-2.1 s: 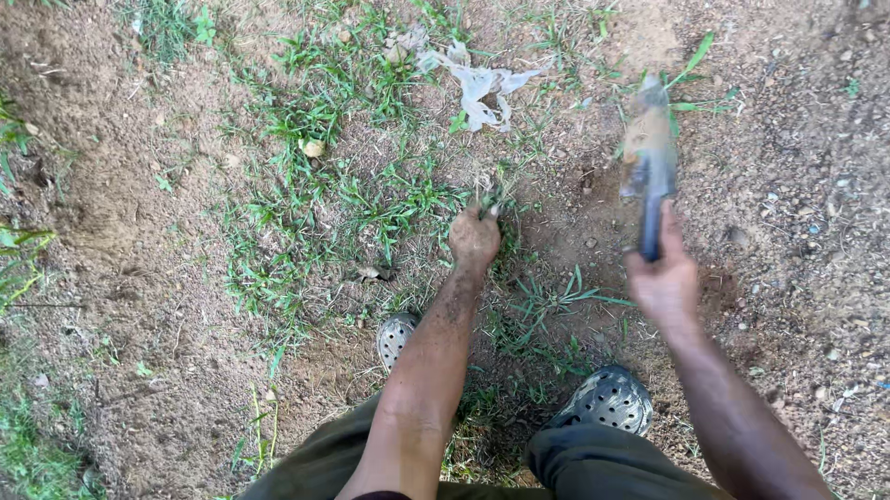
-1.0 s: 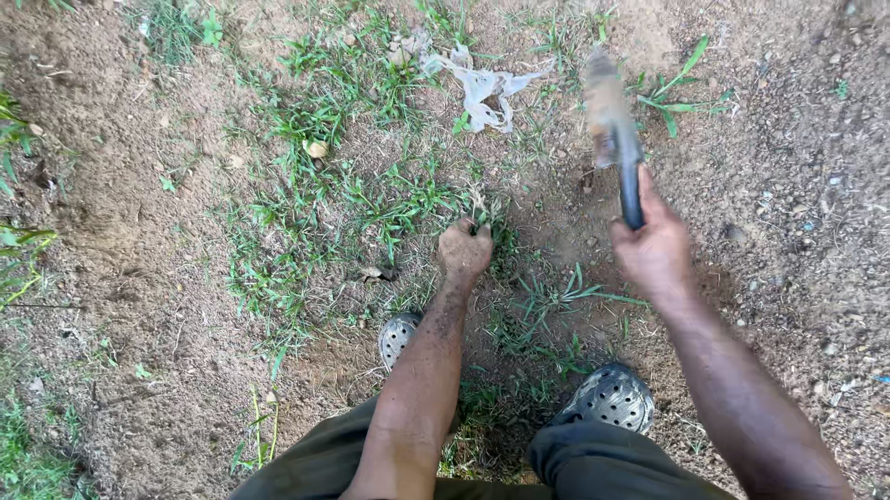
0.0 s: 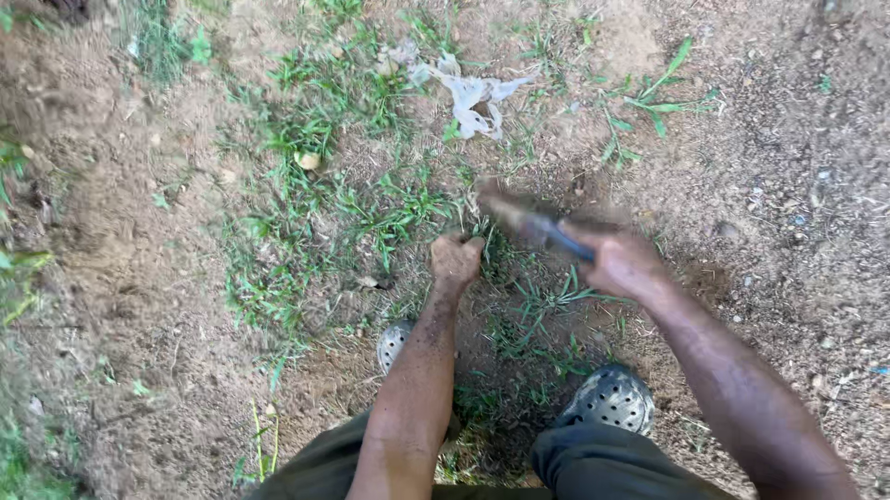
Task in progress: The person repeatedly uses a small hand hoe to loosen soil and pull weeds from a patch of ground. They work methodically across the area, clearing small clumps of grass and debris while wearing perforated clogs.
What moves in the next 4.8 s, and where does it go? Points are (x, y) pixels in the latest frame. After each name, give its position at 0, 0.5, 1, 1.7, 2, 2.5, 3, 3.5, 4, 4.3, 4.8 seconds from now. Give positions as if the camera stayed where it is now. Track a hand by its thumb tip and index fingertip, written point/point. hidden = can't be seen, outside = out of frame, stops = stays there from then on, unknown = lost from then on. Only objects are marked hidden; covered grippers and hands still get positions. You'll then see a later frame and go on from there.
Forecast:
metal hand trowel with dark handle: (535, 225) (544, 253) (591, 187) (540, 250) (540, 256) (543, 246) (533, 251) (539, 255) (555, 231) (588, 178) (601, 172)
small weed tuft with pale dry roots: (473, 222) (475, 208) (486, 224) (474, 219) (485, 218) (482, 220) (479, 221) (480, 215) (483, 211) (474, 206) (475, 204)
left hand: (474, 243)/(471, 242) (492, 217)/(475, 241) (488, 238)/(485, 245) (481, 234)/(478, 243) (504, 241)/(491, 247) (492, 250)/(492, 248) (497, 249)/(496, 254) (497, 230)/(468, 233) (497, 218)/(487, 234) (502, 229)/(489, 238) (485, 244)/(481, 249)
right hand: (580, 261)/(553, 231) (596, 290)/(562, 251) (599, 264)/(630, 211) (582, 309)/(570, 262) (578, 317)/(567, 267) (584, 302)/(572, 254) (579, 307)/(567, 255) (579, 313)/(562, 258) (601, 290)/(594, 253) (624, 252)/(625, 216) (599, 248)/(616, 209)

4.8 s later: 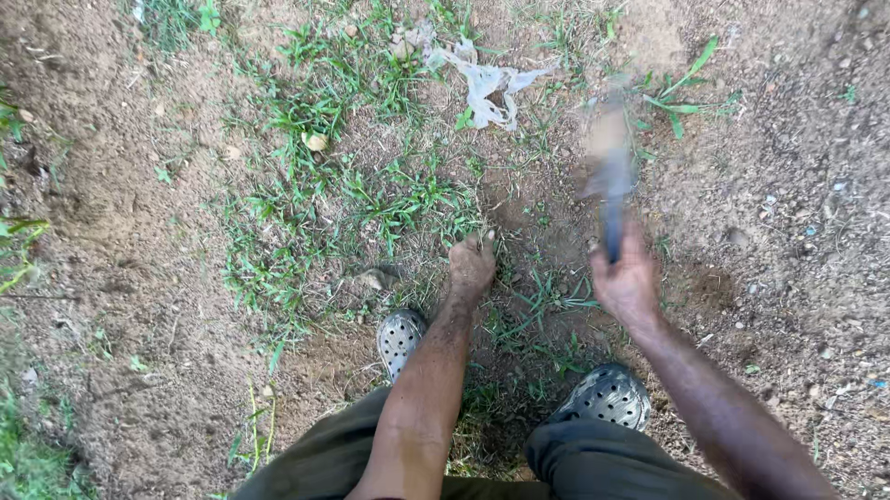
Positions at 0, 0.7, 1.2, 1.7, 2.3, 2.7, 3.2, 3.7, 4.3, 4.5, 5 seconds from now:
metal hand trowel with dark handle: (613, 169) (560, 229) (568, 270) (594, 225) (553, 240) (623, 223) (601, 223) (589, 261) (566, 275) (596, 257) (548, 308)
left hand: (490, 235)/(484, 240) (498, 235)/(479, 231) (491, 236)/(473, 237) (491, 235)/(483, 221) (465, 254)/(447, 249) (523, 257)/(502, 266) (490, 276)/(478, 283) (487, 261)/(477, 259) (507, 265)/(502, 265) (512, 266)/(506, 267) (486, 269)/(489, 264)
right hand: (605, 246)/(625, 208) (588, 283)/(583, 241) (625, 327)/(607, 278) (637, 294)/(634, 247) (617, 295)/(596, 252) (666, 302)/(666, 245) (615, 310)/(615, 260) (648, 326)/(632, 276) (620, 338)/(611, 284) (613, 318)/(621, 263) (592, 364)/(578, 312)

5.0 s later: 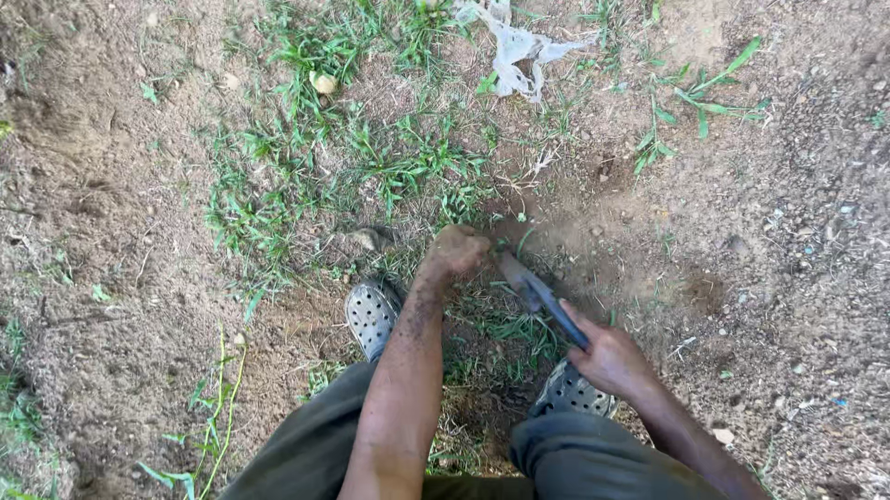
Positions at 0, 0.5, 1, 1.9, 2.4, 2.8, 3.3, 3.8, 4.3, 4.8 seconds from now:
metal hand trowel with dark handle: (537, 293) (608, 202) (580, 226) (556, 231) (581, 220) (524, 235) (525, 271) (643, 174) (599, 184) (497, 291)
left hand: (481, 246)/(483, 241) (487, 225)/(469, 224) (507, 212)/(495, 229) (484, 225)/(498, 198) (510, 224)/(504, 210) (460, 202)/(461, 202) (490, 246)/(482, 253) (505, 223)/(493, 196) (457, 221)/(448, 228) (448, 191)/(443, 186)
right hand: (572, 353)/(566, 301) (590, 285)/(614, 236) (599, 301)/(614, 248) (588, 302)/(589, 245) (607, 293)/(620, 236) (551, 295)/(559, 244) (559, 327)/(555, 273) (649, 262)/(681, 203) (568, 267)/(602, 214) (551, 320)/(520, 274)

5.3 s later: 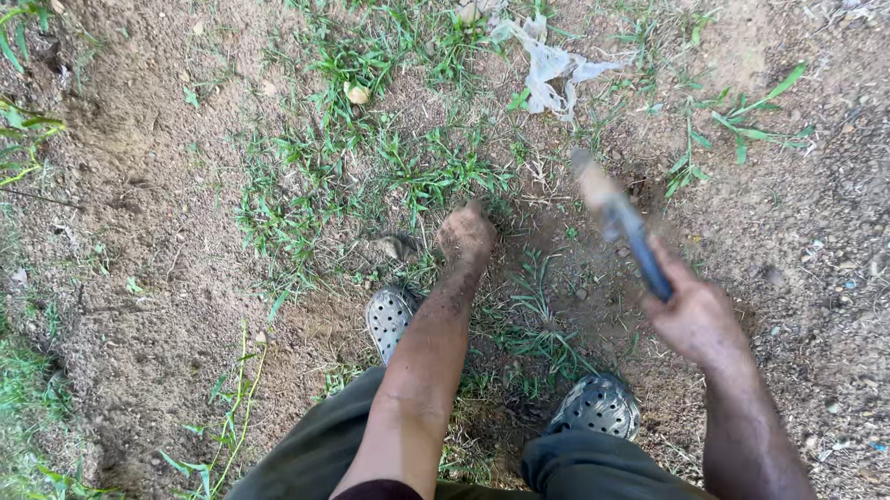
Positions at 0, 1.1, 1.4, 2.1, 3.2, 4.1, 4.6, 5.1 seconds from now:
metal hand trowel with dark handle: (620, 218) (531, 232) (535, 230) (551, 216) (547, 206) (653, 138) (534, 207) (543, 245)
left hand: (482, 216)/(481, 209) (480, 218)/(477, 210) (480, 222)/(475, 215) (477, 222)/(470, 211) (489, 237)/(491, 237) (475, 207)/(476, 209) (469, 227)/(471, 229) (472, 216)/(470, 202)
right hand: (649, 296)/(660, 237) (573, 289)/(562, 239) (571, 291)/(561, 236) (571, 271)/(567, 211) (573, 274)/(577, 218) (615, 240)/(657, 181) (566, 273)/(565, 219) (585, 305)/(573, 248)

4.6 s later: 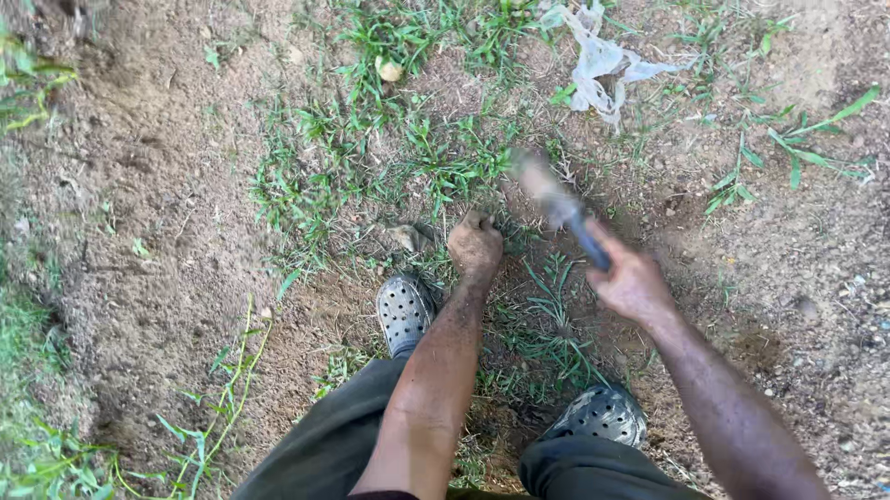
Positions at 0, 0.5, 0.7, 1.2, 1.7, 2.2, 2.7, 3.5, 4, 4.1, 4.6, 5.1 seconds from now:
metal hand trowel with dark handle: (560, 207) (564, 246) (602, 210) (580, 199) (614, 199) (589, 198) (633, 190) (610, 207) (639, 207) (669, 187) (581, 254) (599, 215)
left hand: (487, 219)/(489, 221) (492, 208)/(491, 193) (492, 206)/(490, 198) (499, 243)/(496, 242) (518, 224)/(489, 228) (498, 264)/(495, 244) (532, 249)/(514, 217) (519, 263)/(514, 254) (523, 235)/(531, 224) (523, 233)/(526, 229) (523, 264)/(521, 260) (504, 238)/(511, 227)
right hand: (586, 278)/(591, 222) (600, 312)/(595, 253) (632, 288)/(632, 229) (589, 268)/(607, 214) (635, 284)/(651, 223) (602, 280)/(625, 219) (663, 278)/(672, 214) (614, 298)/(622, 234) (654, 284)/(672, 228) (647, 280)/(670, 224) (620, 311)/(611, 260) (611, 298)/(619, 247)

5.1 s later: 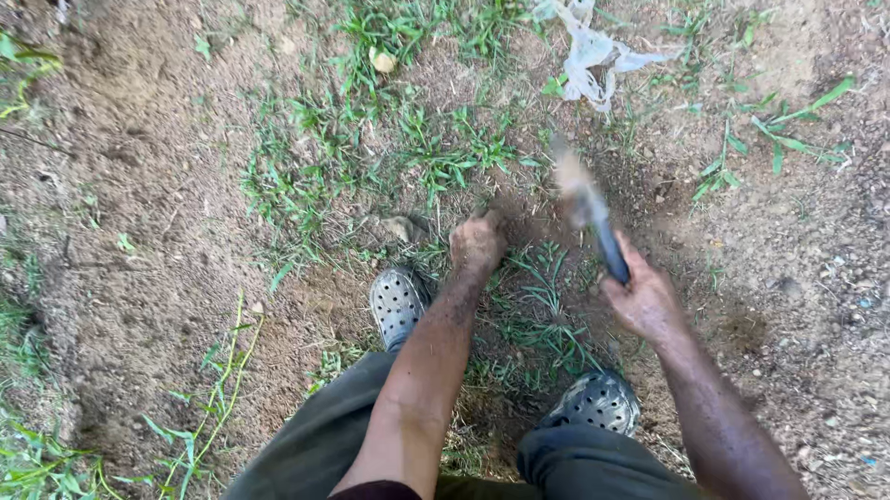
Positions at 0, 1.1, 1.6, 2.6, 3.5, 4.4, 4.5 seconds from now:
metal hand trowel with dark handle: (590, 206) (584, 169) (546, 200) (521, 203) (538, 267) (514, 249) (533, 200)
left hand: (497, 230)/(503, 219) (476, 222)/(473, 215) (468, 222)/(465, 218) (426, 226)/(416, 189) (430, 230)/(433, 226) (457, 248)/(454, 251) (458, 253)/(459, 251)
right hand: (602, 287)/(609, 237) (581, 261)/(591, 208) (575, 276)/(570, 234) (569, 244)/(560, 213) (588, 302)/(576, 265) (573, 286)/(575, 264) (553, 257)/(563, 249)

